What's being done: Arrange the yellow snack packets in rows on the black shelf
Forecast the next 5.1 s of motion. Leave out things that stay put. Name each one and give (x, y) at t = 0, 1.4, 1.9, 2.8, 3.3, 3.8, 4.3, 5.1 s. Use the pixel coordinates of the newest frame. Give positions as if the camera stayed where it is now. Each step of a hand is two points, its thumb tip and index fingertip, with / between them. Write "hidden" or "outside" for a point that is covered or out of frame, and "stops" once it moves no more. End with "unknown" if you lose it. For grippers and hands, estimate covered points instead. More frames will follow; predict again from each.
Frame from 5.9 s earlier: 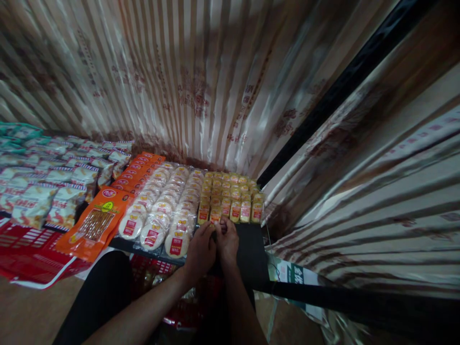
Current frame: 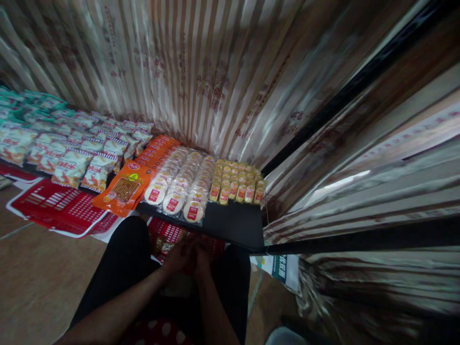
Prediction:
yellow snack packet: hidden (186, 253) (183, 255) (191, 251) (200, 244) (213, 240) (225, 231) (234, 220)
left hand: (189, 251)/(191, 244) (174, 257)/(184, 250) (174, 252)/(181, 244) (183, 254)/(191, 246) (190, 253)/(199, 243) (202, 250)/(209, 240) (215, 240)/(223, 234) (223, 234)/(233, 224)

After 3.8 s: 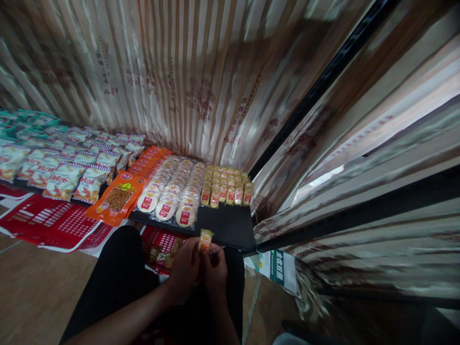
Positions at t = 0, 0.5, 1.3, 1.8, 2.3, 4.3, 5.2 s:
yellow snack packet: (205, 241) (216, 231) (225, 221) (227, 214) (228, 206) (225, 201) (225, 202)
left hand: (194, 252)/(201, 241) (206, 241)/(214, 234) (214, 235)/(223, 225) (217, 232)/(226, 222) (219, 225)/(227, 214) (214, 215)/(220, 206) (214, 215)/(220, 208)
right hand: (204, 250)/(207, 247) (218, 237)/(221, 234) (225, 226)/(227, 222) (227, 220)/(229, 217) (230, 211)/(231, 208) unknown

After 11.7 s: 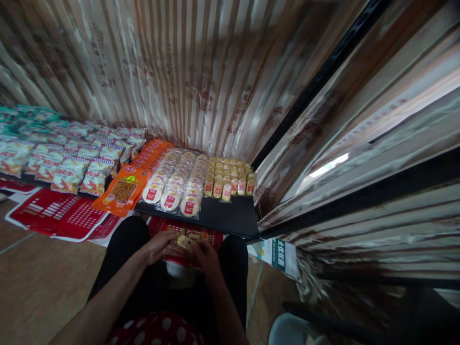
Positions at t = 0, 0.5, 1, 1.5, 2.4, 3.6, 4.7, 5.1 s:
yellow snack packet: (185, 243) (186, 252) (194, 246) (210, 236) (234, 222) (241, 198) (237, 194) (237, 193)
left hand: (182, 234)/(183, 237) (186, 237)/(186, 240) (195, 234)/(194, 234) (208, 237)/(207, 233) (227, 222)/(228, 220) (234, 208)/(238, 199) (229, 206)/(231, 197) (229, 206)/(233, 196)
right hand: (194, 244)/(194, 243) (197, 248)/(185, 249) (202, 247)/(197, 244) (211, 244)/(212, 241) (233, 227)/(241, 222) (242, 201)/(243, 197) (240, 196)/(241, 193) (239, 196)/(240, 198)

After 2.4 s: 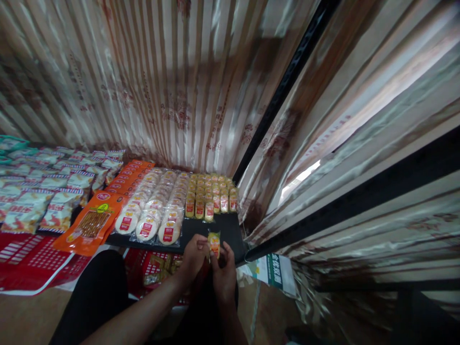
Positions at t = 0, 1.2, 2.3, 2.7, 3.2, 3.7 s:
yellow snack packet: (214, 245) (221, 219) (217, 215) stops
left hand: (207, 246)/(207, 244) (215, 228)/(219, 218) (210, 226)/(213, 215) (210, 226)/(214, 215) (210, 228)/(214, 217) (208, 232)/(214, 224)
right hand: (213, 252)/(222, 244) (223, 219)/(225, 214) (221, 214)/(222, 210) (220, 214)/(222, 215) (219, 218)/(219, 218) (217, 223)/(215, 223)

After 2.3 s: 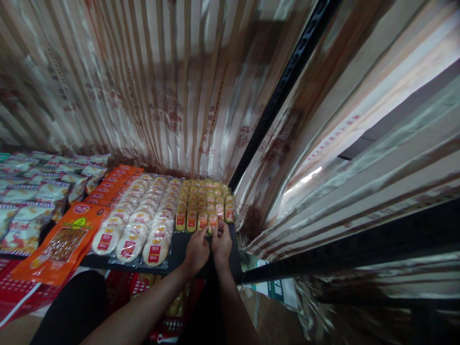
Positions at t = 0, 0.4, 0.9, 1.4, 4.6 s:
yellow snack packet: (213, 223) (212, 223) (212, 222) (213, 223) (227, 233)
left hand: (203, 241)/(207, 227) (203, 241)/(208, 227) (203, 243)/(208, 229) (200, 249)/(208, 239) unknown
right hand: (216, 227)/(217, 222) (214, 227)/(216, 228) (213, 230)/(213, 231) (211, 237)/(209, 237) unknown

